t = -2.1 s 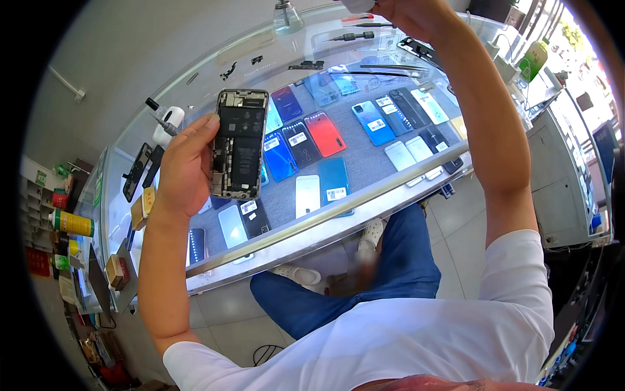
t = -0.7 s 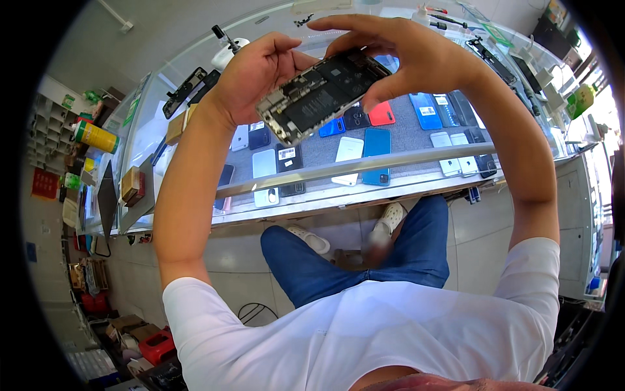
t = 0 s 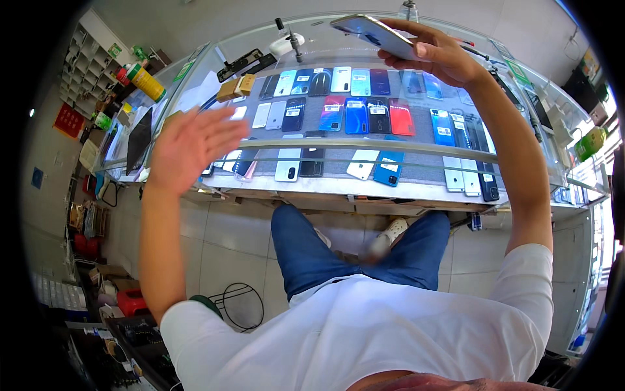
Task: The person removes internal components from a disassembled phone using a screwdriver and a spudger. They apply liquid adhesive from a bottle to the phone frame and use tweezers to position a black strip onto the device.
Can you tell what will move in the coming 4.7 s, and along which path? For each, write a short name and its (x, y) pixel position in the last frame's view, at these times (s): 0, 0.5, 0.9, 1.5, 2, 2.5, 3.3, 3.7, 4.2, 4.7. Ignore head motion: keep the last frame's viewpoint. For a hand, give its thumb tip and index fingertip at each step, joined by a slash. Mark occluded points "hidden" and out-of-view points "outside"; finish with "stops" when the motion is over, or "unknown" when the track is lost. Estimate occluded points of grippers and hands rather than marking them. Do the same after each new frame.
opened silver phone chassis: (376, 36) (368, 34) (371, 32) (344, 39) (328, 37) (333, 47) (338, 46) (359, 36) (362, 44) (363, 45)
black L-shaped battery: hidden hidden hidden (348, 42) (326, 40) (334, 51) (340, 46) hidden hidden hidden
left hand: (193, 107)/(234, 112) (174, 261)/(174, 247) (223, 172)/(221, 149) (347, 59)/(343, 17) (338, 54)/(344, 16) (343, 70)/(350, 25) (362, 59)/(354, 39) (356, 51)/(363, 53) (354, 53)/(362, 64) (358, 52)/(365, 63)
right hand: (422, 56)/(381, 27) (416, 47)/(372, 26) (418, 44)/(373, 23) (368, 71)/(373, 9) (395, 26)/(396, 16) (460, 71)/(459, 69) (371, 68)/(372, 48) (381, 50)/(386, 45) stops

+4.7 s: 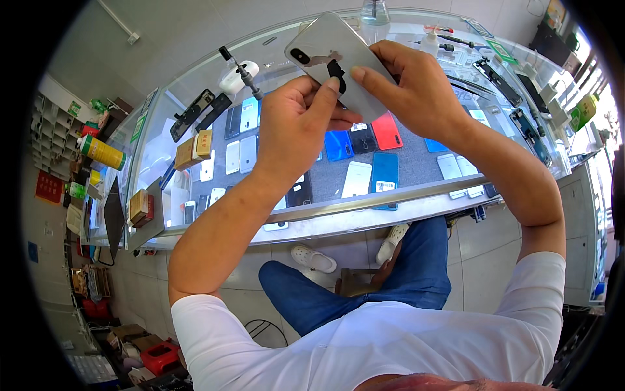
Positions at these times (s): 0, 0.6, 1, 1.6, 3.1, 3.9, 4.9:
opened silver phone chassis: (342, 67) (308, 79) (307, 80) (309, 82) (307, 80) (301, 76) (314, 86)
black L-shaped battery: hidden (305, 80) (307, 83) (312, 87) (313, 86) (308, 82) (322, 90)
long dark metal spudger: (453, 84) (453, 84) (453, 84) (434, 52) (445, 62) (417, 141) (454, 100)
left hand: (338, 82)/(348, 92) (318, 89)/(316, 46) (318, 102)/(314, 46) (327, 112)/(322, 48) (332, 112)/(318, 38) (331, 105)/(306, 32) (345, 119)/(324, 43)
right hand: (361, 74)/(367, 64) (414, 36)/(411, 30) (454, 85)/(453, 79) (456, 66)/(446, 54) (391, 84)/(384, 72) (381, 121)/(376, 108) (405, 113)/(397, 92)

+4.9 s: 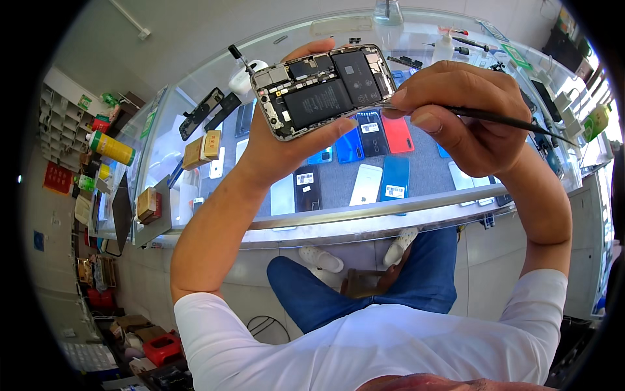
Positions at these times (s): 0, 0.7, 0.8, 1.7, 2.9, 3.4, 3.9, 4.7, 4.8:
opened silver phone chassis: (323, 91) (335, 103) (335, 104) (341, 107) (324, 88) (319, 87) (309, 84) stops
black L-shaped battery: (331, 96) (343, 110) (343, 110) (351, 114) (336, 93) (333, 90) (326, 82) stops
long dark metal spudger: (469, 113) (448, 144) (448, 143) (443, 164) (392, 200) (404, 176) (382, 216) (398, 184) (387, 191)
left hand: (354, 127)/(333, 46) (367, 145)/(354, 53) (366, 145)/(353, 53) (368, 148)/(363, 58) (366, 119)/(328, 46) (367, 113)/(320, 44) (363, 103)/(303, 44) (368, 102)/(309, 47) (369, 103)/(309, 46)
right hand: (416, 126)/(409, 102) (387, 163)/(382, 136) (386, 162)/(380, 136) (386, 173)/(378, 145) (360, 170)/(363, 152) (370, 164)/(366, 139) (353, 160)/(362, 142) (374, 144)/(371, 128) (371, 143)/(369, 124)

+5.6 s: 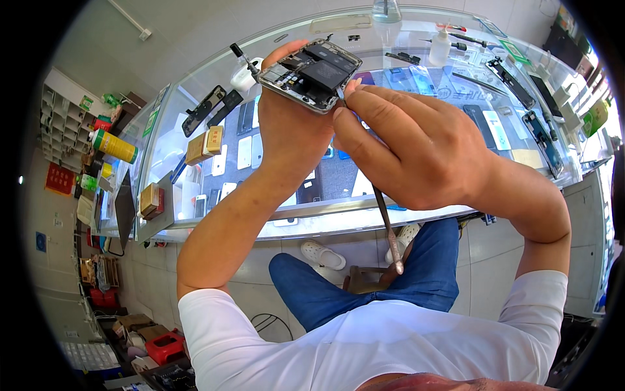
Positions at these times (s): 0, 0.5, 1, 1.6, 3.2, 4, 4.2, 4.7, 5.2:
opened silver phone chassis: (310, 75) (308, 74) (322, 81) (335, 89) (339, 85) (331, 81) (332, 83) (331, 84) (327, 83)
black L-shaped battery: (326, 70) (323, 73) (336, 84) (351, 92) (356, 77) (358, 81) (357, 83) (349, 85) (348, 90)
long dark metal spudger: (374, 184) (403, 175) (388, 55) (365, 63) (367, 75) (378, 41) (380, 41) (439, 51) (437, 50)
left hand: (365, 90)/(307, 44) (356, 90)/(304, 44) (364, 105)/(323, 40) (366, 107)/(339, 46) (358, 111)/(333, 52) (355, 112)/(339, 69) (354, 112)/(341, 72) (352, 119)/(339, 81) (353, 127)/(335, 78)
right hand: (363, 136)/(355, 112) (373, 144)/(372, 118) (367, 97)/(387, 81) (368, 104)/(376, 76) (389, 85)/(392, 79) (380, 66)/(387, 75) (382, 68)/(386, 77) outside/(392, 41) (415, 39)/(405, 71)

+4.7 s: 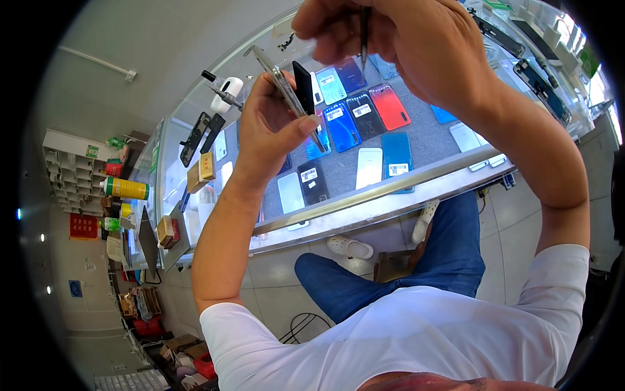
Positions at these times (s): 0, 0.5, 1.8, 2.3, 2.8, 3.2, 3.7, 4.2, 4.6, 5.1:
opened silver phone chassis: (284, 92) (280, 93) (300, 93) (297, 96) (291, 93) (287, 94) (276, 88) (227, 99) (265, 119) (285, 150)
black L-shaped battery: (304, 87) (304, 93) (323, 102) (317, 98) (308, 89) (311, 86) (321, 73) (334, 45) (338, 43) (344, 60)
long dark metal spudger: (364, 24) (346, 26) (334, 39) (328, 59) (332, 44) (334, 36) (357, 15) outside outside outside
left hand: (311, 122)/(296, 85) (317, 129)/(290, 84) (333, 136)/(305, 83) (327, 135)/(304, 84) (312, 123)/(297, 82) (310, 112)/(295, 79) (320, 117)/(288, 71) (240, 107)/(262, 60) (261, 94)/(302, 91) (293, 130)/(301, 134)
right hand: outside/(312, 33) (303, 30)/(327, 63) (303, 47)/(349, 72) (297, 15)/(349, 66) (317, 13)/(342, 50) (321, 66)/(346, 78) (338, 33)/(356, 56) (346, 2)/(353, 15) outside/(351, 13) (348, 10)/(351, 22)

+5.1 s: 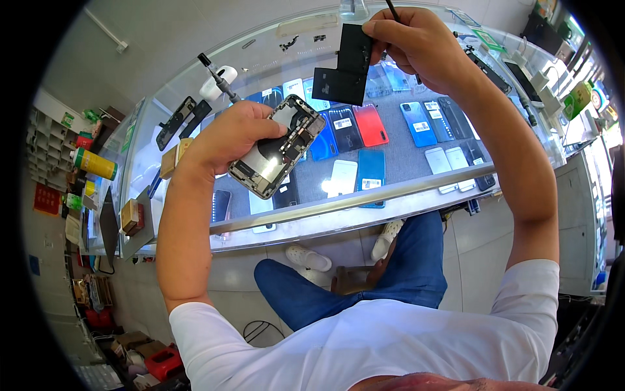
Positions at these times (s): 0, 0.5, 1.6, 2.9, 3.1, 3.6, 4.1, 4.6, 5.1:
opened silver phone chassis: (277, 146) (276, 168) stops
black L-shaped battery: (349, 70) (348, 78) (308, 108) (297, 107) (299, 106) (304, 108) (315, 115) (313, 112) (308, 109)
long dark metal spudger: (396, 19) (391, 25) (349, 62) (397, 27) (390, 43) (347, 71) (319, 111) (335, 88) (344, 110)
left hand: (285, 128)/(289, 135) (264, 119)/(260, 133) (302, 93)/(304, 115) (290, 87)/(296, 106) (289, 87)/(296, 103) (298, 92)/(304, 110) (315, 95)/(310, 119) (309, 95)/(305, 121) (304, 94)/(300, 119)
right hand: (367, 26)/(365, 37) (363, 36)/(366, 53) (335, 84)/(342, 84) (364, 29)/(365, 44) (353, 57)/(353, 59) (340, 83)/(338, 73) (336, 100)/(343, 92) (336, 90)/(336, 80) (335, 87)/(328, 72)

